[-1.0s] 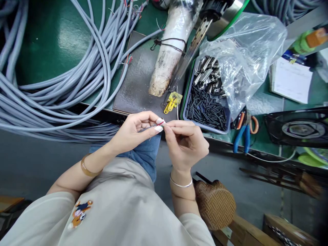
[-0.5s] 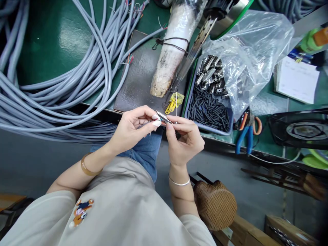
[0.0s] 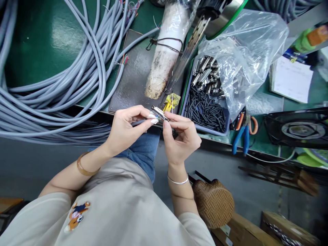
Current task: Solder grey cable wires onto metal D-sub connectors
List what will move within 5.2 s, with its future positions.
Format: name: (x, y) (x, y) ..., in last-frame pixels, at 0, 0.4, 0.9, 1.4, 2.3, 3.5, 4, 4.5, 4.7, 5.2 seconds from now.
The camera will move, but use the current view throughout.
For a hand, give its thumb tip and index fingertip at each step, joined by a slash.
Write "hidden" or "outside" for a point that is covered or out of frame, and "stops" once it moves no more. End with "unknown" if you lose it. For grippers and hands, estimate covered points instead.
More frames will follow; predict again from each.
grey cable with metal D-sub connector: (159, 115) (158, 111) (158, 109) (158, 111) (159, 125) (160, 107) (157, 113) (156, 114) (156, 111) (157, 108)
left hand: (157, 122)/(153, 122) (151, 116)/(152, 119) (153, 115)/(154, 117) (152, 117)/(152, 120) (159, 129)/(153, 126) (154, 113)/(155, 116) (152, 122)/(154, 117) (155, 123)/(151, 122) (154, 119)/(152, 120) (151, 112)/(152, 115)
right hand: (163, 123)/(165, 125) (163, 120)/(164, 123) (163, 116)/(165, 119) (160, 120)/(162, 123) (171, 128)/(174, 127) (163, 118)/(165, 121) (163, 121)/(165, 124) (162, 122)/(164, 124) (161, 121)/(162, 124) (161, 117)/(163, 121)

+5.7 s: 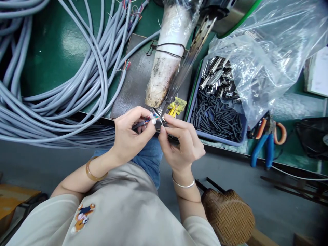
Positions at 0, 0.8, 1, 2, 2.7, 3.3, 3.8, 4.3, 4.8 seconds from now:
grey cable with metal D-sub connector: (158, 117) (159, 115) (158, 116) (158, 116) (161, 139) (157, 151) (155, 140) (157, 136) (154, 145)
thin silver solder wire: (175, 106) (174, 106) (174, 106) (175, 106) (178, 110) (167, 121) (188, 127) (171, 116) (175, 125)
left hand: (154, 121)/(152, 123) (155, 119)/(155, 123) (154, 121)/(154, 124) (152, 121)/(153, 125) (163, 149)/(151, 141) (148, 160)/(146, 161) (153, 148)/(146, 145) (154, 143)/(148, 138) (153, 138)/(145, 135)
right hand: (161, 127)/(161, 132) (162, 122)/(162, 125) (161, 123)/(163, 129) (159, 126)/(161, 132) (161, 142)/(164, 148) (157, 142)/(167, 146) (208, 155)/(223, 149) (170, 137)/(173, 138) (157, 149)/(158, 155)

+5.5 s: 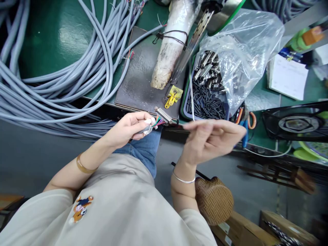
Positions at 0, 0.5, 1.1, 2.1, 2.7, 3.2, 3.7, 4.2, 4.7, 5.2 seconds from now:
grey cable with metal D-sub connector: (162, 117) (163, 114) (159, 118) (163, 122) (162, 117) (160, 114) (159, 105) (162, 99) (164, 97) (163, 101)
thin silver solder wire: (192, 99) (182, 101) (178, 102) (181, 109) (178, 103) (173, 101) (178, 92) (180, 86) (181, 83) (180, 86)
left hand: (159, 122)/(153, 127) (158, 120)/(154, 125) (156, 127)/(155, 114) (159, 131)/(160, 131) (156, 129)/(156, 128) (157, 124)/(153, 124) (156, 112)/(153, 114) (157, 105)/(156, 108) (160, 103)/(157, 106) (158, 108)/(159, 111)
right hand: (201, 123)/(199, 125) (173, 122)/(170, 118) (165, 118)/(163, 125) (167, 132)/(165, 134) (169, 126)/(172, 127) (166, 123)/(167, 123) (165, 116)/(166, 122) (167, 108)/(168, 114) (168, 106)/(168, 111) (168, 109)/(168, 114)

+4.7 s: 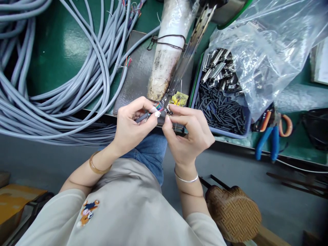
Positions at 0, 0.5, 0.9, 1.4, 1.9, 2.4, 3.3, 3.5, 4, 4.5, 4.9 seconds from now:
grey cable with metal D-sub connector: (162, 107) (161, 111) (161, 109) (160, 110) (171, 140) (186, 154) (167, 132) (168, 132) (164, 124) (163, 121) (163, 115)
thin silver solder wire: (181, 92) (180, 95) (180, 94) (180, 95) (198, 87) (210, 82) (180, 109) (178, 111) (182, 112) (179, 110) (180, 102)
left hand: (159, 114)/(154, 118) (157, 119)/(157, 123) (154, 115)/(156, 121) (153, 117)/(154, 122) (156, 145)/(167, 148) (180, 162)/(171, 154) (166, 142)/(164, 139) (164, 145)/(164, 136) (164, 135)/(157, 131) (163, 132)/(158, 130) (159, 122)/(158, 124)

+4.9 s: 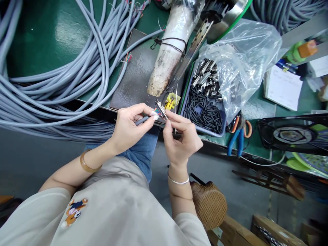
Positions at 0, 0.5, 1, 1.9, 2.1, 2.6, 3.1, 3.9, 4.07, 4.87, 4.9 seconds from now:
grey cable with metal D-sub connector: (160, 111) (159, 110) (159, 104) (160, 102) (160, 102) (159, 105) (159, 105) (159, 104) (159, 105) (158, 114) (158, 114)
thin silver solder wire: (176, 100) (174, 102) (175, 97) (174, 95) (174, 95) (174, 98) (174, 97) (174, 97) (174, 98) (189, 102) (193, 106)
left hand: (156, 118)/(154, 120) (161, 117)/(152, 117) (155, 110)/(153, 113) (156, 107)/(155, 111) (155, 107)/(155, 110) (153, 110)/(153, 113) (152, 109)/(153, 112) (153, 108)/(154, 113) (152, 110)/(154, 114) (160, 119)/(152, 119) (160, 119)/(152, 118)
right hand: (167, 124)/(167, 125) (167, 123)/(170, 126) (166, 118)/(168, 120) (164, 111)/(164, 113) (163, 110)/(163, 111) (161, 113)/(163, 117) (160, 113)/(162, 117) (162, 112)/(163, 117) (162, 113)/(163, 118) (193, 127)/(195, 123) (197, 130)/(203, 125)

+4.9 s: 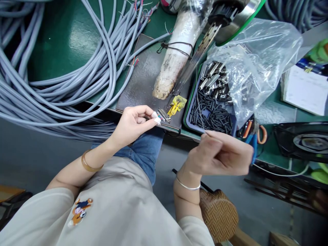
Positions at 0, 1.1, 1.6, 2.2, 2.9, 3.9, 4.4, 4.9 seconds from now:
grey cable with metal D-sub connector: (162, 117) (164, 108) (165, 141) hidden hidden hidden hidden hidden
grey cable with stripped coloured wires: (131, 71) (131, 71) (131, 71) (130, 71) (130, 165) (157, 129) (157, 129) (152, 125)
thin silver solder wire: (199, 109) (184, 98) (187, 109) (193, 126) (204, 126) (185, 97) (185, 97) (185, 106)
left hand: (165, 122)/(157, 121) (159, 113)/(160, 116) (156, 147)/(160, 148) (133, 76)/(129, 77) (140, 165)/(133, 168) (171, 137)/(156, 135) (168, 135)/(155, 133) (160, 128)/(154, 126)
right hand: (204, 134)/(209, 129) (170, 117)/(170, 122) unknown

